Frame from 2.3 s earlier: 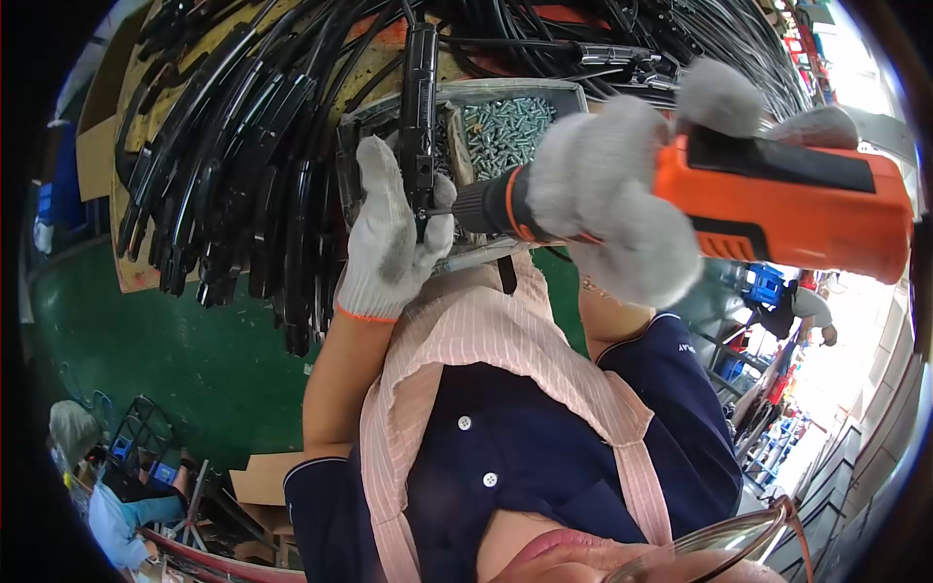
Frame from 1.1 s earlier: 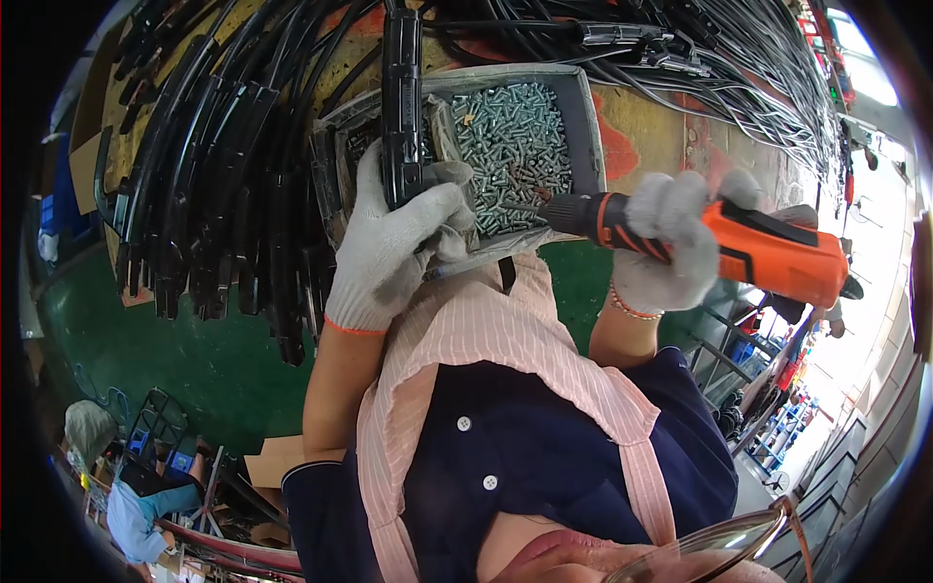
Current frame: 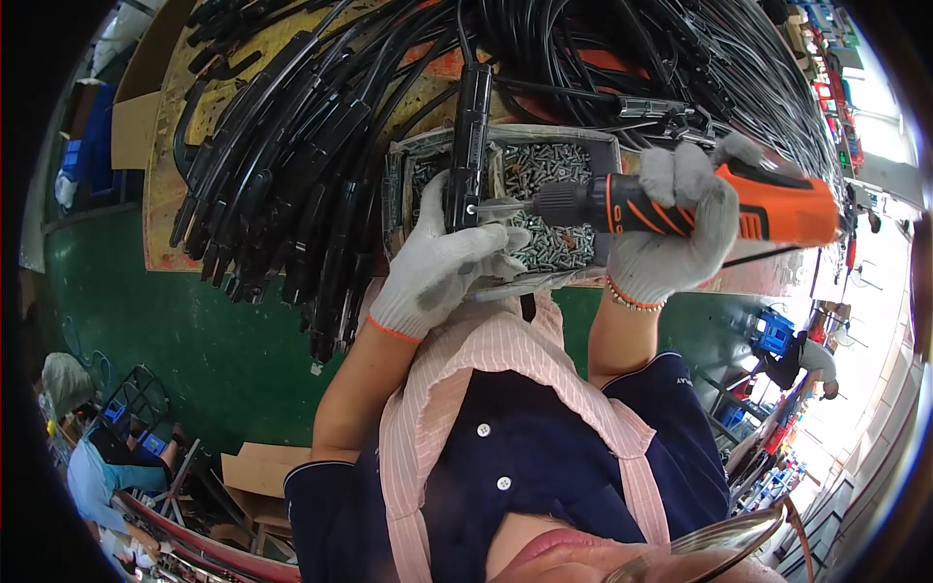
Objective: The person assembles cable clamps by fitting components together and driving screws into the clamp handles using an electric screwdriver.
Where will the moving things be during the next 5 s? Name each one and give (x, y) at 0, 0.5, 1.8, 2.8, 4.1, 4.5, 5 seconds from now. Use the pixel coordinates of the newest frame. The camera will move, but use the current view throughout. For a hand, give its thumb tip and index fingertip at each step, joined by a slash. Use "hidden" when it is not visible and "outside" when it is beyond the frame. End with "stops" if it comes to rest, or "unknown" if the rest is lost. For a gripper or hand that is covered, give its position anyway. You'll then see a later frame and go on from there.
orange electric screwdriver: (685, 207) (682, 229) (668, 193) (704, 217) (714, 152) (712, 206) (694, 206)
left hand: (503, 229)/(470, 175) (493, 236)/(458, 178) (496, 248)/(457, 168) (492, 235)/(472, 176) (505, 230)/(471, 172) (504, 213)/(468, 175) (500, 218)/(454, 180)
right hand: (710, 186)/(739, 142) (575, 184)/(693, 141) (750, 169)/(732, 76) (754, 279)/(743, 169) (682, 159)/(738, 99) (669, 179)/(757, 101) (667, 164)/(722, 108)

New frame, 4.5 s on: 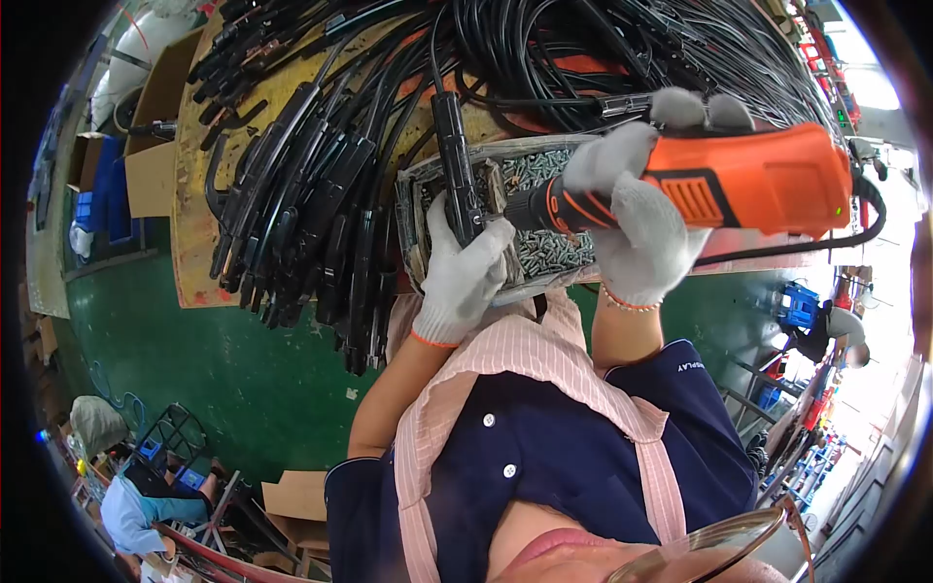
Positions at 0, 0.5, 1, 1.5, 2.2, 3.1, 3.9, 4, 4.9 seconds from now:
orange electric screwdriver: (678, 185) (665, 189) (685, 184) (677, 189) (655, 200) (554, 161) (564, 171) stops
black cable clamp: (458, 172) (460, 172) (461, 171) (462, 172) (463, 174) (256, 67) (286, 121) (286, 121) hidden
black cable clamp: hidden hidden hidden hidden hidden hidden outside outside (280, 64)
black clamp lever: hidden hidden hidden hidden hidden hidden (199, 94) (208, 100) (222, 31)
left hand: (504, 222)/(470, 192) (502, 227)/(459, 198) (507, 230)/(474, 193) (508, 229)/(473, 192) (500, 231)/(462, 197) (235, 127)/(231, 82) (217, 121)/(231, 102) (220, 121)/(229, 108) (219, 59)/(218, 49)
right hand: (622, 169)/(696, 81) (620, 157)/(667, 96) (795, 232)/(759, 100) (755, 199)/(734, 84) (596, 169)/(639, 109) (540, 174)/(577, 99) (394, 8)/outside (390, 7)/outside (347, 28)/(309, 1)

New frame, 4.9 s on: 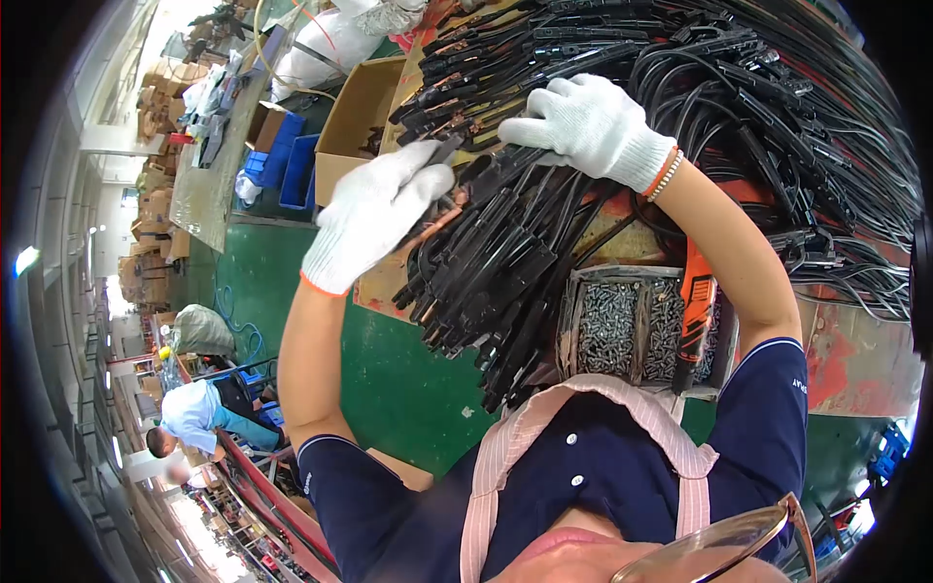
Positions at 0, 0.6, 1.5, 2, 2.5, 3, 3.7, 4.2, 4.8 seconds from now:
orange electric screwdriver: (695, 306) (695, 306) (695, 306) (716, 309) (732, 299) (723, 284) (771, 353) (735, 349) (718, 428)
black cable clamp: (488, 178) (608, 210) (624, 268) (603, 280) (592, 273) (593, 273) (615, 304) stops
black clamp lever: (442, 150) (559, 199) hidden hidden hidden hidden hidden hidden hidden
left hand: (443, 180)/(437, 155) (567, 214)/(602, 260) (642, 327)/(631, 297) (613, 342)/(603, 309) (592, 332)/(600, 301) (595, 337)/(598, 296) (590, 309)/(625, 334) (574, 305)/(624, 319) (585, 307)/(626, 328)
right hand: (543, 155)/(512, 128) (651, 167)/(628, 141) (686, 297)/(714, 249) (710, 315)/(723, 271) (719, 282)/(778, 233) (699, 266)/(758, 224) (808, 339)/(819, 327) (762, 328)/(766, 318) (705, 412)/(767, 388)

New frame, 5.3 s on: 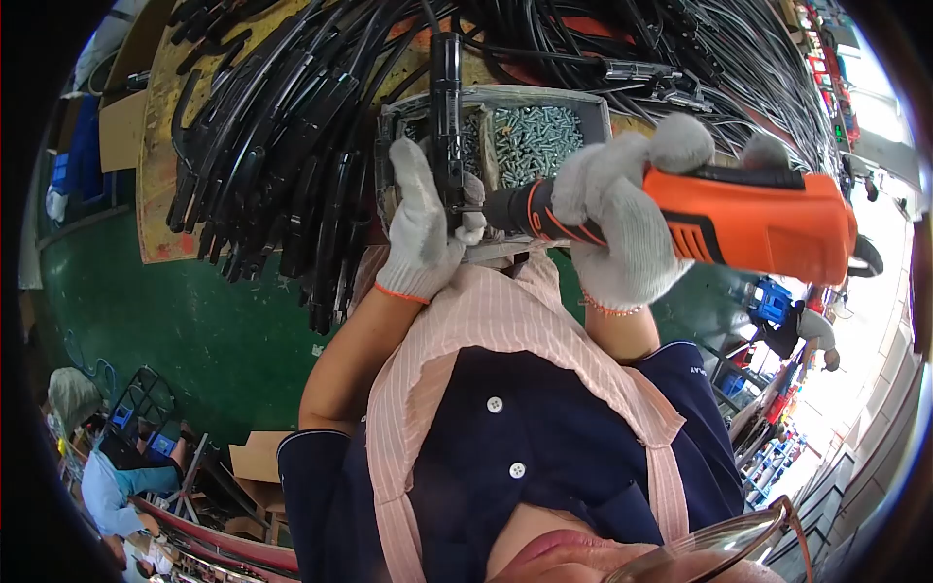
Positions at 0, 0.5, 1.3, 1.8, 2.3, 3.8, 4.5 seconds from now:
orange electric screwdriver: (671, 216) (720, 188) (698, 192) (694, 146) (675, 154) (558, 117) (535, 133)
black cable clamp: (446, 128) (444, 111) (442, 113) (452, 117) (452, 117) (213, 3) (255, 56)
left hand: (397, 136)/(464, 149) (476, 150)/(473, 165) (499, 173)/(472, 158) (498, 191)/(455, 139) (498, 183)/(458, 141) (155, 66)/(184, 10) (235, 13)/(245, 5)
right hand: (618, 185)/(682, 106) (730, 166)/(772, 130) (707, 170)/(740, 141) (753, 132)/(759, 93) (697, 130)/(749, 92) (548, 116)/(583, 57) outside

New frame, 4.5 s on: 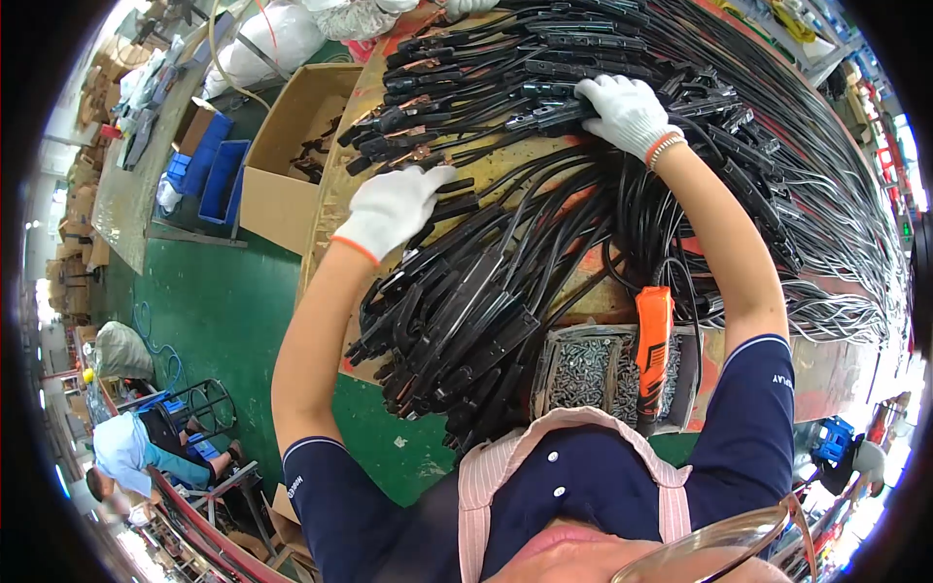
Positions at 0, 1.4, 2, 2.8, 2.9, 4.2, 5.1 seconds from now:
orange electric screwdriver: (652, 354) (652, 354) (652, 354) (652, 354) (652, 354) (648, 355) (720, 377)
black cable clamp: (554, 114) (643, 272) (624, 275) (635, 281) (641, 286) (602, 282) (587, 293)
black clamp lever: (449, 187) (639, 240) (626, 260) (625, 244) (633, 247) hidden hidden
left hand: (427, 193)/(434, 182) (644, 256)/(638, 303) (640, 269)/(629, 225) (632, 257)/(621, 214) (641, 260)/(634, 214) (614, 329)/(601, 310) (614, 329)/(597, 309)
right hand: (593, 119)/(582, 89) (679, 194)/(652, 191) (658, 174)/(635, 157) (671, 158)/(657, 166) (676, 157)/(661, 164) (657, 385)/(674, 350) (710, 370)/(742, 322)

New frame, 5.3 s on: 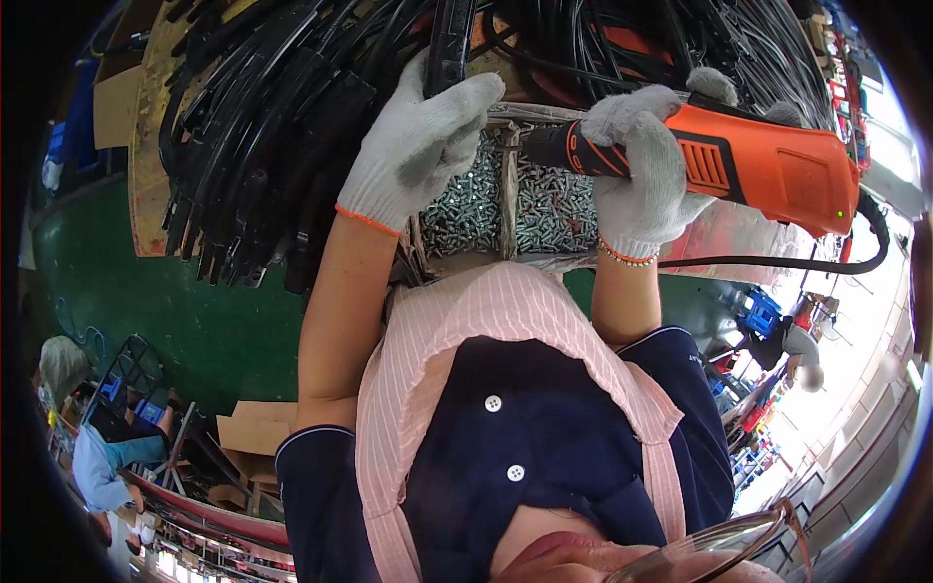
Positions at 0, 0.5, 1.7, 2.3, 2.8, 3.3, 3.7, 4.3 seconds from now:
orange electric screwdriver: (690, 157) (713, 177) (707, 111) (731, 144) (775, 167) (751, 91) (782, 126) (716, 182)
black cable clamp: (449, 44) (453, 35) (452, 12) (449, 25) (453, 28) (448, 34) (459, 25) (471, 38)
left hand: (499, 90)/(465, 63) (491, 66)/(473, 68) (439, 48)/(470, 69) (383, 44)/(462, 58) (376, 34)/(462, 53) (384, 35)/(479, 64) (394, 34)/(475, 80) (435, 31)/(493, 106)
right hand: (646, 117)/(701, 66) (659, 128)/(730, 73) (738, 81)/(759, 60) (749, 122)/(781, 52) (677, 169)/(786, 38) (558, 35)/outside (748, 68)/outside (662, 154)/(706, 110)

